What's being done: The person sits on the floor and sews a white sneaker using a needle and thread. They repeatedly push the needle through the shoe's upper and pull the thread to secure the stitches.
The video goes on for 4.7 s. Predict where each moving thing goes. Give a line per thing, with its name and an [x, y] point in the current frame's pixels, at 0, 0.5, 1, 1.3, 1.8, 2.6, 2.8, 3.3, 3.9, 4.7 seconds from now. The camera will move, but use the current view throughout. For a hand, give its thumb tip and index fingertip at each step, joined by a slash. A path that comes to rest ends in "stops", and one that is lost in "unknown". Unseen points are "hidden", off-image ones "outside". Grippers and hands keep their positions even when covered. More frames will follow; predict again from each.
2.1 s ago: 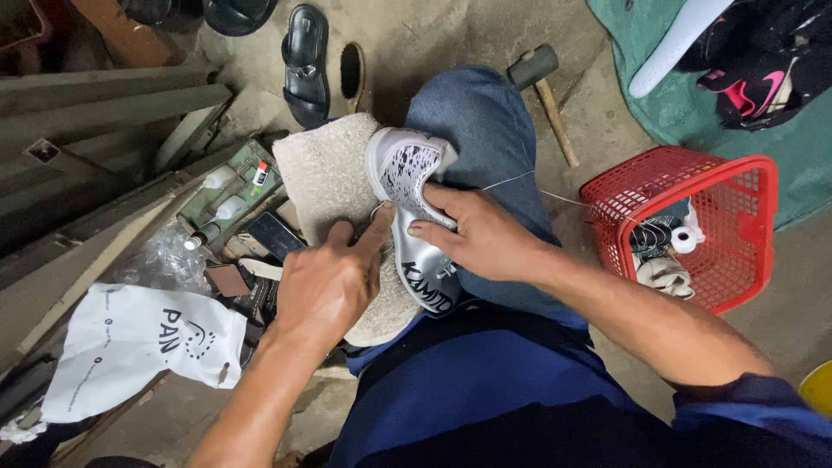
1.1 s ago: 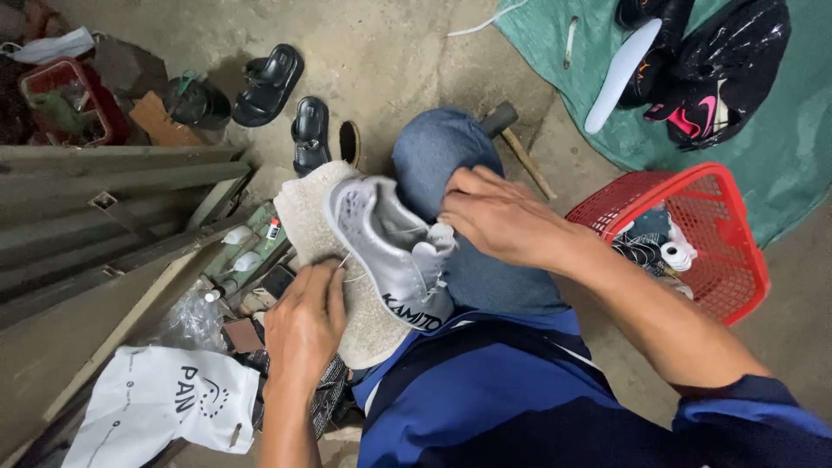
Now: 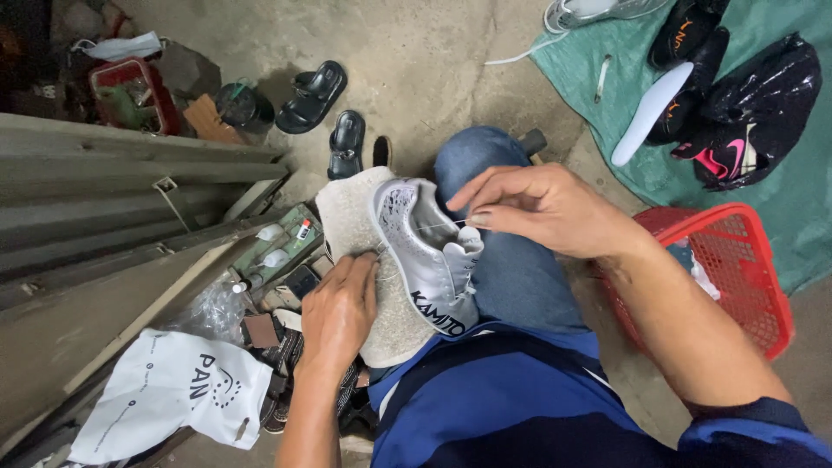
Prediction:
stitching awl needle: [374, 254] [378, 251] [384, 247] [386, 244] [381, 248] [373, 255] [371, 256] [372, 248] [347, 299] [386, 276]
white sewing thread: [445, 225] hidden hidden hidden hidden hidden hidden hidden hidden [502, 203]
left hand: [377, 267]/[377, 265] [381, 265]/[380, 260] [382, 261]/[387, 255] [385, 260]/[392, 255] [384, 256]/[402, 249] [405, 250]/[386, 261] [398, 252]/[365, 267] [433, 262]/[372, 225] [378, 284]/[374, 276] [390, 281]/[380, 319]
right hand: [475, 219]/[467, 226] [430, 228]/[413, 223] [420, 239]/[419, 248] [422, 245]/[430, 254] [423, 244]/[433, 250] [456, 235]/[434, 220] [452, 232]/[428, 218] [485, 217]/[464, 209] [421, 235]/[435, 208] [396, 223]/[432, 209]

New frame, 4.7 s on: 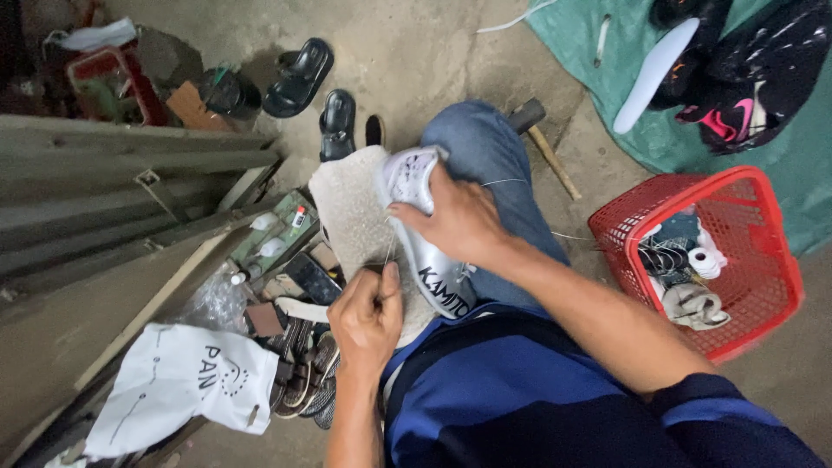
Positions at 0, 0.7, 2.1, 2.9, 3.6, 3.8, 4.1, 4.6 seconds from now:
white KAMITO sneaker: [424, 237] [435, 237] [433, 225] [427, 227] [434, 227] [436, 227] [436, 227] [446, 223]
stitching awl needle: [386, 263] [382, 258] [241, 326] [334, 290] [396, 268] [398, 266] hidden hidden
white sewing thread: [504, 182] [509, 178] [339, 274] [380, 259] [459, 201] [465, 185] [471, 202] [499, 223]
left hand: [390, 268]/[382, 307] [401, 251]/[403, 246] [257, 310]/[249, 310] [357, 270]/[360, 255] [415, 253]/[413, 243] [414, 249]/[411, 243] [414, 245]/[411, 239] [430, 244]/[425, 236]
right hand: [394, 208]/[432, 191] [414, 215]/[443, 190] [467, 185]/[448, 176] [439, 191]/[472, 201] [458, 185]/[485, 200] [475, 174]/[496, 192] [489, 145]/[501, 175] [525, 183]/[542, 208]

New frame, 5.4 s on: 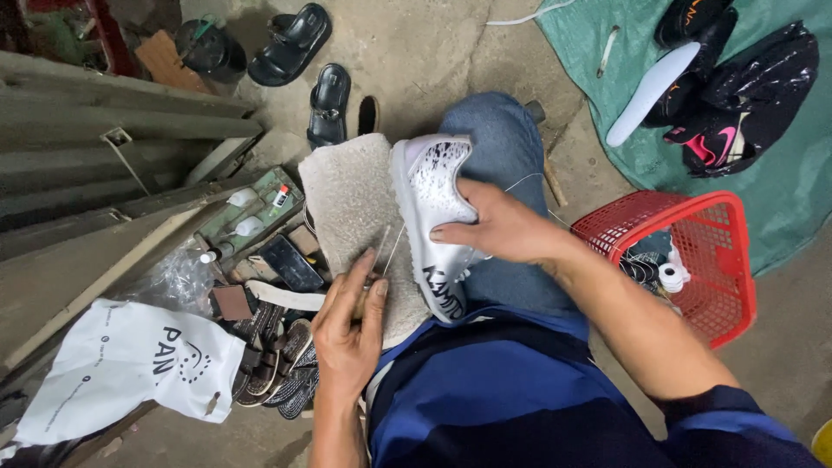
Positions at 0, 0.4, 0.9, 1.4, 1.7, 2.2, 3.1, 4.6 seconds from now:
white KAMITO sneaker: [432, 226] [431, 235] [429, 232] [423, 229] [425, 225] [429, 226] [429, 242] [426, 245]
stitching awl needle: [387, 260] [395, 244] [398, 237] [392, 225] [399, 220] [405, 217] hidden hidden
white sewing thread: [520, 181] [516, 180] [516, 180] [516, 180] [516, 180] [516, 180] [464, 205] hidden
left hand: [382, 292]/[369, 259] [382, 284]/[388, 253] [381, 282]/[389, 249] [369, 266]/[392, 243] [382, 258]/[399, 249] [395, 247]/[410, 222] [380, 242]/[375, 244] [389, 223]/[390, 227]
right hand: [432, 235]/[428, 206] [433, 238]/[429, 216] [431, 235]/[432, 216] [421, 227]/[415, 204] [423, 222]/[410, 199] [422, 218]/[409, 193] [496, 202]/[488, 206] [442, 224]/[437, 226]

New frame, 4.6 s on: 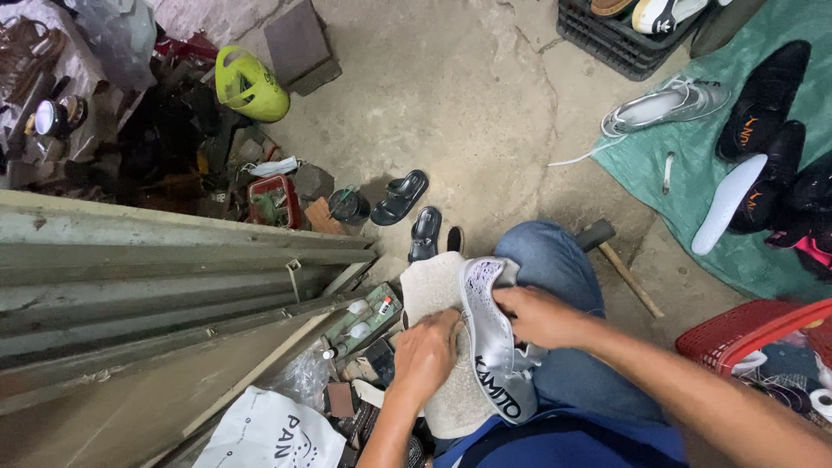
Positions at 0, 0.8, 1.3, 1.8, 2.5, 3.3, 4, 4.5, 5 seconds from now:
stitching awl needle: hidden [410, 349] [455, 324] [450, 336] [406, 368] [455, 358] [428, 349] [435, 366] [469, 366]
white sewing thread: hidden [445, 329] [466, 319] [456, 331] [453, 362] [463, 337] [463, 337] [467, 330] [464, 324]
left hand: [459, 320]/[461, 325] [437, 348]/[400, 376] [494, 341]/[443, 318] [460, 339]/[455, 325] [425, 346]/[429, 345] [461, 358]/[456, 383] [451, 332]/[450, 338] [467, 353]/[467, 357] [462, 348]/[455, 333]
right hand: [505, 322]/[500, 324] [507, 319]/[497, 321] [545, 294]/[539, 303] [477, 316]/[498, 309] [478, 308]/[503, 304] [471, 306]/[503, 311] [479, 304]/[503, 309] stops

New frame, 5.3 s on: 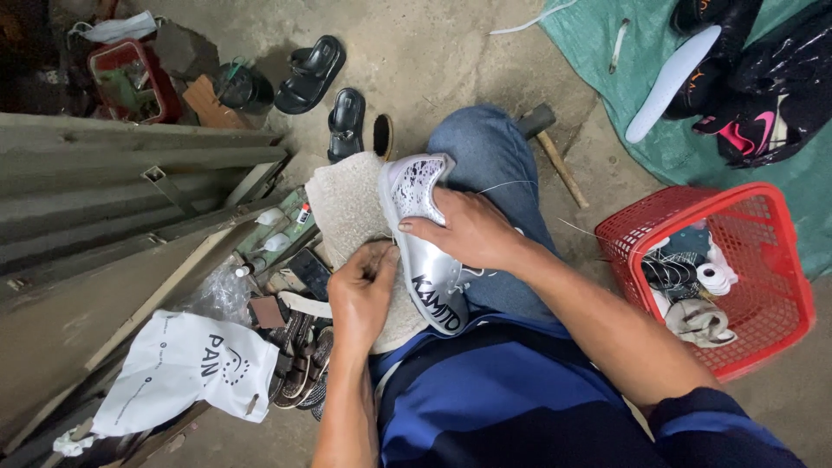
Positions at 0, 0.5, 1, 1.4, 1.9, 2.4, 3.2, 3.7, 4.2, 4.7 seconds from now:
white KAMITO sneaker: [424, 244] [420, 235] [427, 238] [419, 237] [433, 234] [435, 228] [423, 235] stops
stitching awl needle: [372, 270] [229, 376] [289, 336] [371, 259] [402, 261] [416, 253] [370, 264] [387, 254] [387, 250] [393, 242]
white sewing thread: [393, 242] [349, 263] [483, 179] [460, 202] [503, 194] [518, 203] [497, 206] stops
left hand: [392, 255]/[394, 249] [250, 367]/[248, 366] [290, 338]/[284, 332] [407, 254]/[355, 198] [408, 255]/[410, 249] [413, 248]/[415, 242] [359, 283]/[343, 262] [374, 291]/[376, 264] [374, 287]/[379, 260] [374, 281]/[390, 250]
right hand: [407, 221]/[430, 221] [451, 216]/[455, 208] [517, 152]/[552, 164] [499, 141]/[498, 162] [584, 115]/[577, 139] [621, 141]/[624, 164] [410, 267]/[414, 246] [423, 261]/[424, 257] [421, 260]/[421, 258] [419, 258]/[439, 274]

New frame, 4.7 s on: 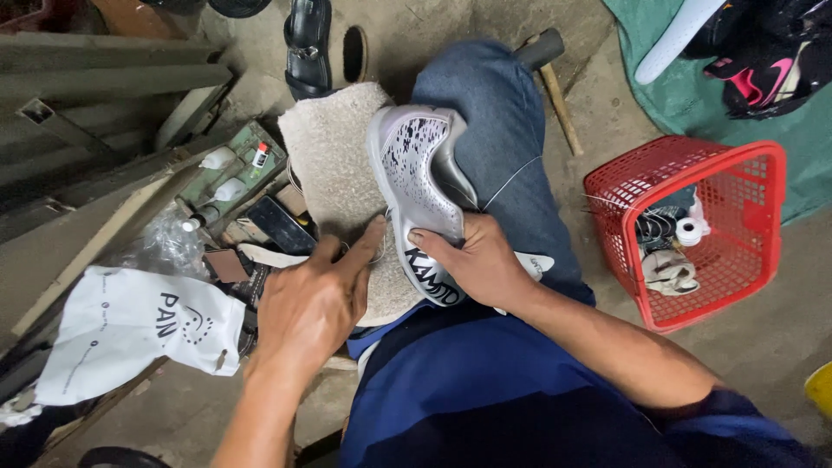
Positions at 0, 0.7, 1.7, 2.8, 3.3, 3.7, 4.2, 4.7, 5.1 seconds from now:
white KAMITO sneaker: [421, 205] [422, 202] [415, 225] [413, 239] [419, 233] [414, 226] [410, 229] [418, 220] [425, 224]
stitching awl needle: [385, 217] [392, 202] [368, 233] hidden hidden hidden hidden hidden [379, 218]
white sewing thread: [512, 179] [512, 179] [456, 211] [426, 215] [427, 188] [528, 198] [524, 202] [529, 194] [536, 198]
left hand: [363, 265]/[380, 226] [377, 247]/[397, 210] [363, 244]/[365, 233] [357, 241]/[362, 237] [364, 241]/[364, 237] [368, 239]/[367, 246] [369, 239]/[373, 225] [367, 235]/[378, 240] [396, 222]/[363, 226]
right hand: [416, 234]/[439, 255] [423, 226]/[415, 228] [481, 234]/[484, 226] [452, 211]/[436, 196] [455, 204]/[428, 188] [445, 208]/[428, 212] [426, 222]/[393, 206] [445, 212]/[427, 211] [455, 207]/[439, 215]

